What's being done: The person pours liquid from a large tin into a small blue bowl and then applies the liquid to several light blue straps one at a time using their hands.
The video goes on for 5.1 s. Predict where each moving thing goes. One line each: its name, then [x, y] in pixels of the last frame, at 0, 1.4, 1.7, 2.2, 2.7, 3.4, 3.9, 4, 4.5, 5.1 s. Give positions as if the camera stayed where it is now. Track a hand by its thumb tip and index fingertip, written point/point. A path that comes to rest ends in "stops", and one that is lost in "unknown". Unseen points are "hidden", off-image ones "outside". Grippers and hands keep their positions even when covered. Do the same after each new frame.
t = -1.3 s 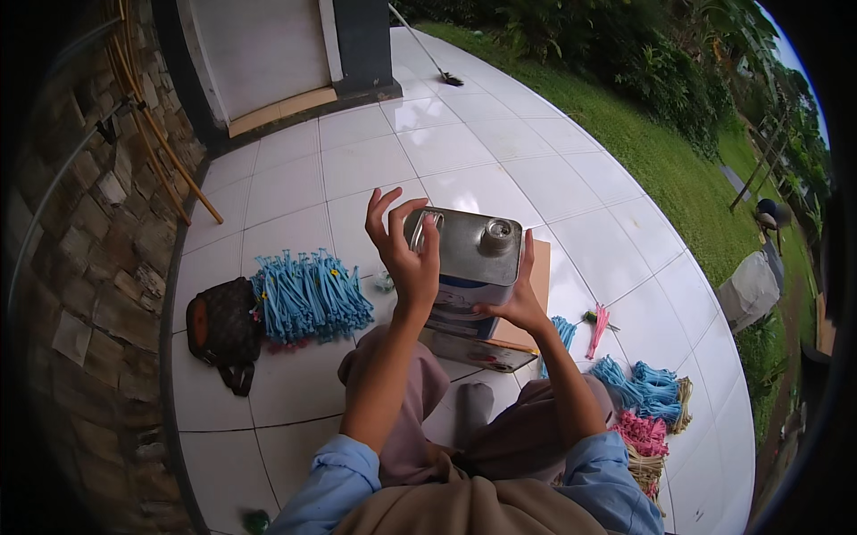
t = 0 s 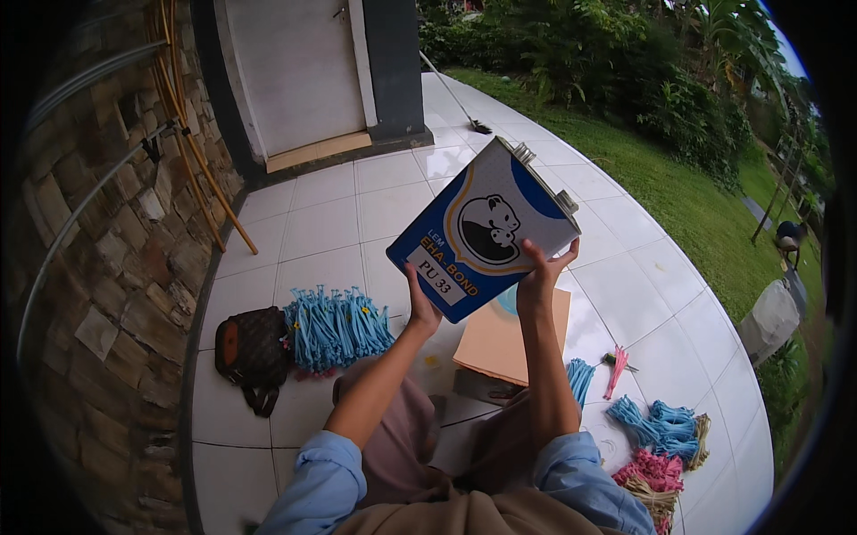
large blue and silver glue tin: [482, 227] [466, 253] [470, 257] [467, 256] [487, 245] [483, 242] [480, 242] [480, 241] [486, 243] [461, 239]
left hand: [404, 261]/[430, 251] [415, 224]/[417, 223] [421, 229]/[414, 219] [417, 221]/[417, 220] [448, 204]/[440, 198] [440, 201]/[435, 196] [439, 201]/[434, 197] [440, 201]/[433, 192] [447, 204]/[437, 190] [404, 195]/[411, 199]
right hand: [526, 239]/[570, 234] [482, 286]/[512, 296] [483, 285]/[511, 299] [479, 284]/[504, 303] [492, 278]/[519, 295] [490, 274]/[518, 288] [485, 277]/[512, 292] [484, 278]/[513, 293] [493, 275]/[517, 291] [471, 280]/[499, 293]

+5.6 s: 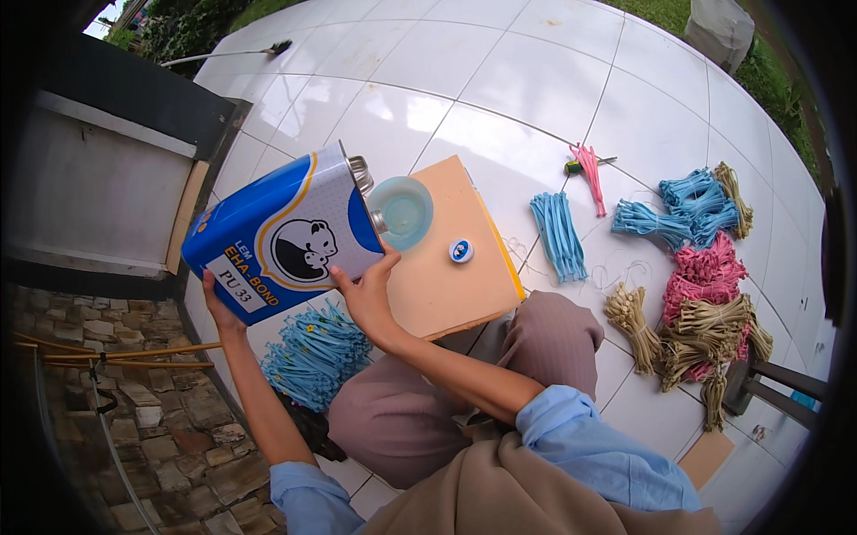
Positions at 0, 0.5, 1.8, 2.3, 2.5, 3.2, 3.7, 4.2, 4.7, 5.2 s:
large blue and silver glue tin: [287, 235] [284, 240] [274, 254] [247, 273] [239, 330] [327, 325] [322, 341] [327, 337] [327, 331] [332, 323]
small blue and white cap: [461, 250] [461, 250] [461, 250] [461, 250] [461, 250] [461, 250] [461, 250] [456, 214] [375, 219] [400, 193]
right hand: [333, 265]/[378, 240] [332, 270]/[375, 241] [309, 281]/[340, 207] [247, 305]/[288, 179] [280, 321]/[298, 212] [381, 327]/[391, 208] [450, 254]/[445, 182] [463, 228]/[454, 196] [380, 261]/[343, 220] [378, 256]/[328, 235]

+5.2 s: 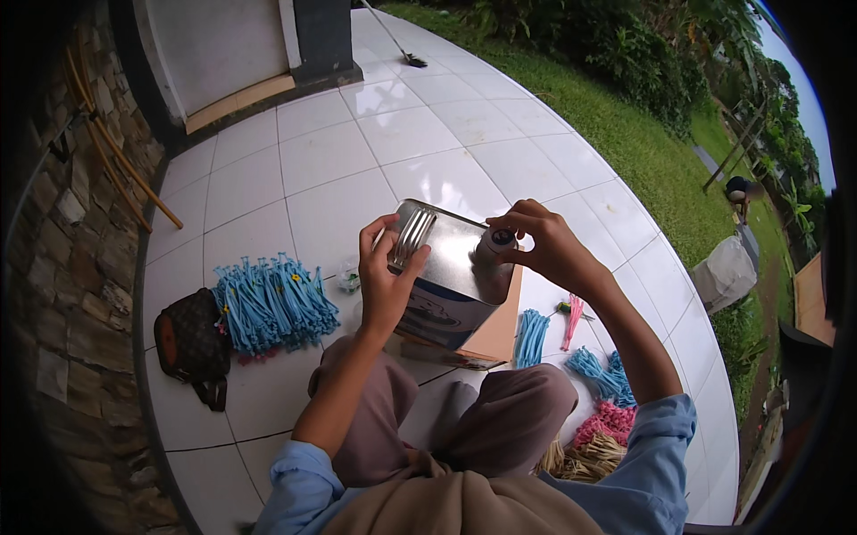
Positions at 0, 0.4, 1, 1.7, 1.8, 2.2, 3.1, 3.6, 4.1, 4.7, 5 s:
large blue and silver glue tin: [449, 273] [444, 268] [433, 262] [263, 310] [262, 331] [264, 373] [243, 378] [237, 371] stops
small blue and white cap: [501, 237] [233, 356] stops
left hand: [424, 249]/[407, 244] [419, 242]/[401, 232] [401, 233]/[386, 237] [224, 323]/[218, 334] [231, 344]/[224, 353] [248, 384]/[243, 393] [230, 376]/[204, 379] [489, 264]/[485, 252] [553, 333]/[552, 328] [513, 351]/[519, 332] [524, 352]/[525, 339]
right hand: [503, 257]/[487, 222] [496, 294]/[539, 217] [445, 310]/[525, 219] [286, 338]/[275, 249] [288, 355]/[268, 278] [286, 383]/[252, 332] [284, 388]/[240, 339] [509, 257]/[512, 258] [550, 336]/[549, 336] [523, 351]/[525, 349] [549, 343]/[549, 341]

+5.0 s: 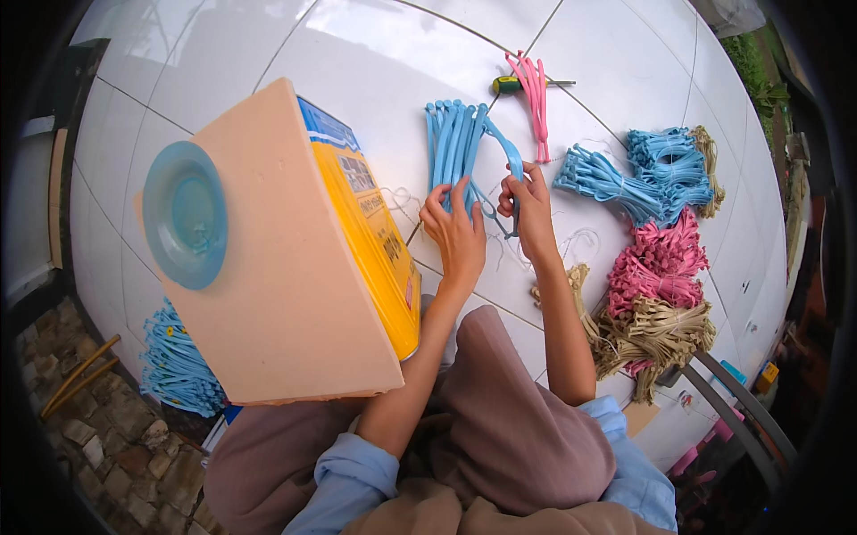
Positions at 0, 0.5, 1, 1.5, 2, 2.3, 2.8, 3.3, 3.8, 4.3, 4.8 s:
small bunch of light blue straps: [457, 160] [512, 126] [522, 125] [527, 61] [515, 126] [460, 89] [402, 228] stops
single light blue strap: hidden hidden hidden hidden hidden hidden [595, 160] [154, 534] [189, 525] outside [357, 498]
left hand: [473, 205]/[465, 181] [511, 162]/[504, 145] [514, 194]/[513, 176] [529, 50]/[551, 66] [523, 100]/[532, 110] [469, 81]/[481, 96] [568, 96]/[558, 90] [133, 528]/[115, 488] outside/[185, 515] unknown
right hand: [509, 176]/[508, 168] [536, 162]/[525, 159] [532, 104]/[520, 119] [540, 126]/[555, 102] [534, 186]/[551, 169] [565, 192]/[583, 195] [650, 86]/[607, 36] unknown

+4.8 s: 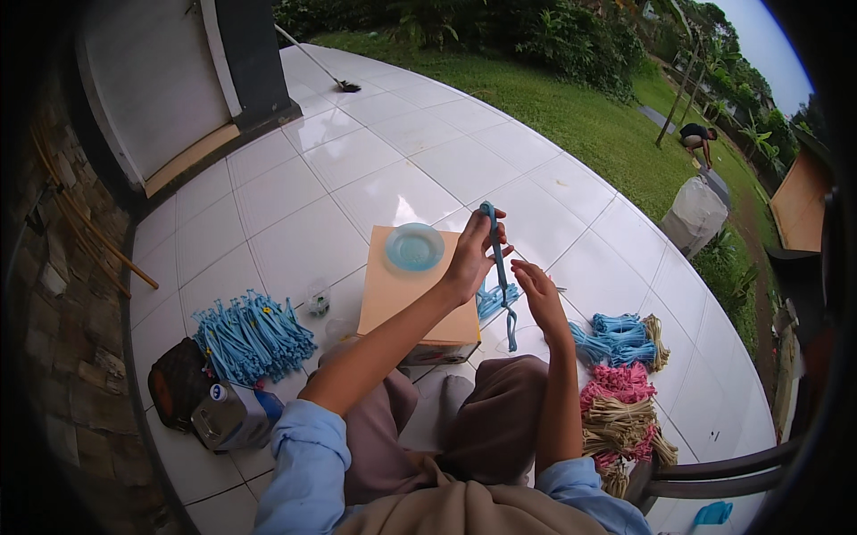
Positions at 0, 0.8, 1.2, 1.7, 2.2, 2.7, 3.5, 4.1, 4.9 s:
single light blue strap: [503, 284] [493, 266] [517, 267] [497, 257] [483, 265] [480, 274] [497, 269] [496, 253] [546, 257]
left hand: [490, 215]/[503, 216] [462, 245]/[458, 220] [458, 253]/[441, 224] [466, 262]/[462, 243] [429, 248]/[439, 229] [439, 236]/[432, 230] [429, 272]/[429, 267] [495, 251]/[496, 229] [532, 278]/[530, 269]
right hand: [515, 276]/[518, 263] [495, 259]/[495, 268] [511, 246]/[517, 265] [493, 261]/[502, 247] [484, 262]/[500, 277] [471, 294]/[494, 303] [503, 280]/[502, 265] [553, 263]/[559, 238] [556, 238]/[543, 228]

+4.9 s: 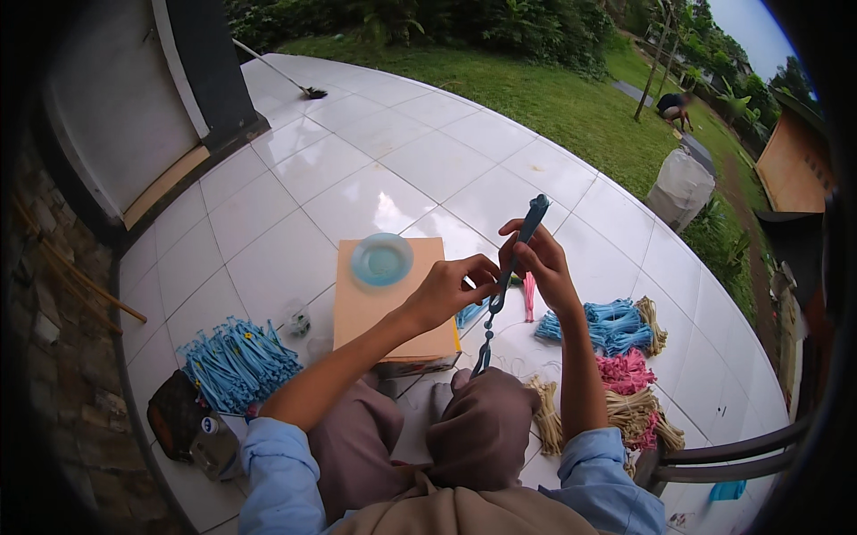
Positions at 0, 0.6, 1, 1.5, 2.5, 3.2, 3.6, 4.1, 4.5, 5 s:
single light blue strap: [509, 265] [462, 277] [456, 270] [455, 288] stops
left hand: [497, 287]/[496, 276] [444, 236]/[436, 227] [397, 244]/[391, 245] [384, 294]/[388, 288] [388, 310]/[408, 292] [412, 315]/[424, 289] [411, 318]/[424, 290] [408, 320]/[425, 292] [411, 319]/[430, 292] [412, 317]/[420, 291]
right hand: [517, 243]/[503, 232] [443, 264]/[440, 269] [463, 259]/[464, 245] [475, 274]/[477, 277] [464, 299]/[459, 293] [466, 305]/[457, 297] [455, 307]/[461, 287] [454, 311]/[454, 287] [455, 318]/[455, 288] [460, 314]/[440, 289]

